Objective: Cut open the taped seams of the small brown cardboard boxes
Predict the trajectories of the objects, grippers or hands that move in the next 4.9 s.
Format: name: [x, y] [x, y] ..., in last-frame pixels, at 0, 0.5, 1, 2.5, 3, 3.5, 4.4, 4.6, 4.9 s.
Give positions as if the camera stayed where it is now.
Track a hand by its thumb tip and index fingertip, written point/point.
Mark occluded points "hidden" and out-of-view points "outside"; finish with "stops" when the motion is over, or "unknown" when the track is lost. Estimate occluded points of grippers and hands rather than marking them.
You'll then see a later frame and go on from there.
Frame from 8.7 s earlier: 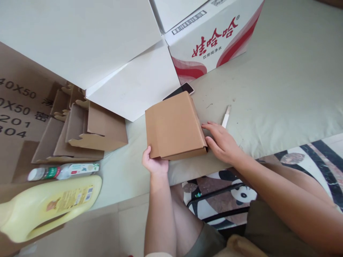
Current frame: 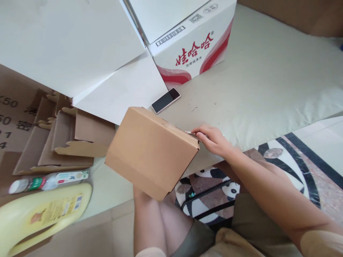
white pen-style craft knife: [190, 133] [191, 133] [209, 134] [212, 134] stops
right hand: [196, 133]/[190, 135] [196, 133]/[190, 136] [195, 134]/[189, 137] [192, 136]/[187, 142] stops

